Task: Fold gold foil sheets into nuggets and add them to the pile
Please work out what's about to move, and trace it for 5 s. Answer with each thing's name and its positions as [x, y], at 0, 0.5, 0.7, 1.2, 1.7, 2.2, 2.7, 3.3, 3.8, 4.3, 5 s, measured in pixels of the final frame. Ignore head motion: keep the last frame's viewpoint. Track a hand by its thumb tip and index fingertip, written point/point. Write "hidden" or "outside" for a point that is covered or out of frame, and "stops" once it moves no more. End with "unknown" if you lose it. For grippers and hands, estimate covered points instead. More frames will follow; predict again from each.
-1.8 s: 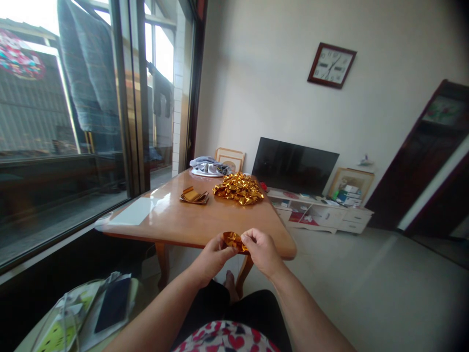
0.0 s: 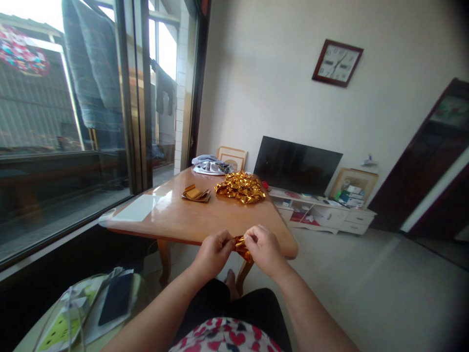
folded gold foil nugget: [240, 245] [243, 240] [240, 240] [237, 239] [237, 239] [236, 245] [237, 251] [238, 251] [227, 223] [231, 213] [235, 210]
left hand: [235, 242]/[232, 250] [240, 247]/[234, 254] [235, 247]/[232, 253] [231, 246]/[227, 251] [233, 245]/[228, 250] [230, 243]/[227, 247] [230, 246]/[228, 251] [232, 244]/[229, 251] [223, 226]/[221, 231] [231, 215]/[229, 220] [229, 215]/[234, 213]
right hand: [250, 237]/[249, 243] [251, 232]/[250, 238] [249, 232]/[248, 238] [245, 245]/[249, 252] [246, 249]/[249, 252] [245, 252]/[248, 256] [245, 242]/[248, 250] [246, 243]/[248, 249] [243, 233]/[244, 239] [238, 218]/[240, 228] [245, 215]/[241, 216]

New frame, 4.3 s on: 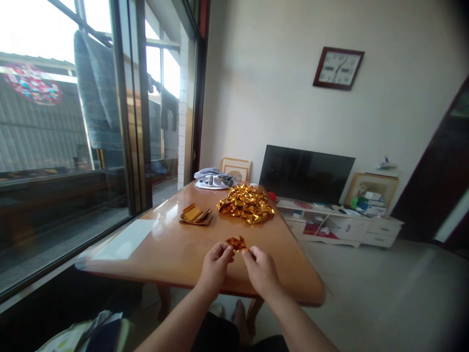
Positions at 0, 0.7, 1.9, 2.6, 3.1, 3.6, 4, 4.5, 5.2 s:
folded gold foil nugget: [236, 243] [241, 236] [241, 225] [239, 225] [241, 223] [234, 224] [236, 226] [236, 226] [237, 223]
left hand: [235, 248]/[233, 253] [234, 243]/[240, 240] [235, 227]/[238, 227] [233, 226]/[237, 227] [235, 223]/[238, 226] [233, 218]/[235, 224] [234, 221]/[235, 227] [237, 221]/[237, 226] [237, 216]/[238, 223]
right hand: [245, 251]/[248, 264] [253, 243]/[248, 243] [249, 227]/[248, 232] [246, 227]/[244, 230] [248, 223]/[249, 231] [246, 218]/[244, 224] [242, 231]/[240, 228] [243, 232]/[242, 232] [246, 230]/[243, 230]

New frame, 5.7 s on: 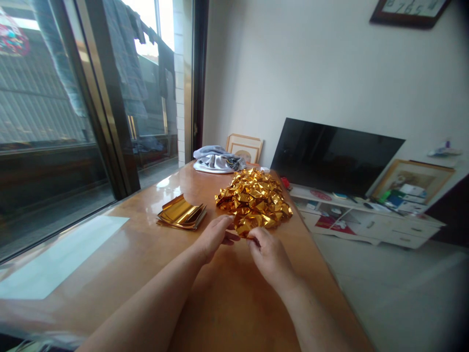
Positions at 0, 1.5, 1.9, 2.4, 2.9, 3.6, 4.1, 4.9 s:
left hand: [235, 218]/[238, 224] [251, 241]/[254, 229] [250, 237]/[254, 231] [249, 238]/[254, 234] [251, 238]/[255, 232] [239, 220]/[248, 228] [241, 231]/[242, 228] [235, 233]/[234, 241]
right hand: [255, 242]/[248, 241] [255, 233]/[255, 237] [255, 235]/[253, 240] [257, 235]/[252, 242] [257, 234]/[256, 244] [261, 232]/[262, 243] [264, 231]/[264, 242] [255, 235]/[255, 245]

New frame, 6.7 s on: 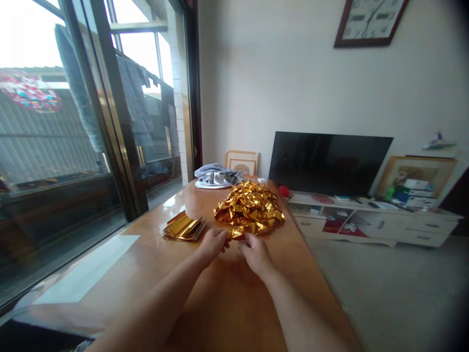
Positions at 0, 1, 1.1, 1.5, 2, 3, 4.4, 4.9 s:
folded gold foil nugget: [237, 233] [221, 214] [219, 214] [219, 215] [229, 227] [226, 216] [225, 210] [222, 210]
left hand: [228, 235]/[230, 243] [221, 227]/[216, 234] [220, 226]/[214, 234] [221, 227]/[214, 236] [227, 238]/[221, 243] [228, 224]/[224, 226] [232, 222]/[229, 224] [226, 223]/[224, 226]

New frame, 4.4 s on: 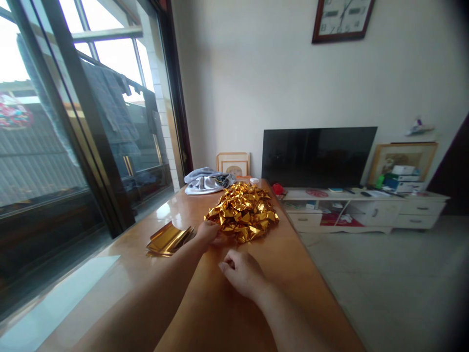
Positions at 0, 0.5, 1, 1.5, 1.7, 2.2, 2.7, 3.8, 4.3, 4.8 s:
gold foil sheet with white back: [167, 239] [167, 239] [167, 239] [167, 239] [167, 239] [157, 241] [158, 240] [157, 234] [156, 234] [161, 221]
left hand: [223, 229]/[219, 232] [217, 231]/[215, 234] [201, 237]/[199, 238] [157, 233]/[161, 236] [170, 237]/[172, 243] [178, 244]/[177, 253] [177, 247]/[176, 252] [167, 240]/[167, 243] [163, 240]/[163, 242] [166, 237]/[165, 237]

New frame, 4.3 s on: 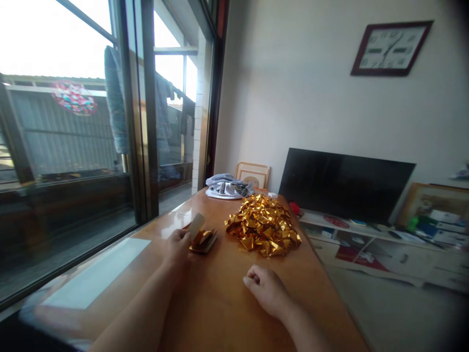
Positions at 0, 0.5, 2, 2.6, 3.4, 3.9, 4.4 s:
gold foil sheet with white back: [194, 228] [200, 217] [261, 261] [249, 261] [250, 269] stops
left hand: [192, 235]/[191, 237] [195, 232]/[194, 232] [242, 264]/[244, 252] [242, 263]/[249, 255] [240, 304]/[242, 292] [242, 303]/[239, 295] [240, 286]/[237, 293]
right hand: [247, 280]/[249, 286] [247, 281]/[250, 288] [273, 255]/[269, 250] [266, 279]/[255, 271] [263, 295]/[258, 291] [263, 303]/[264, 301] [264, 292]/[273, 300]

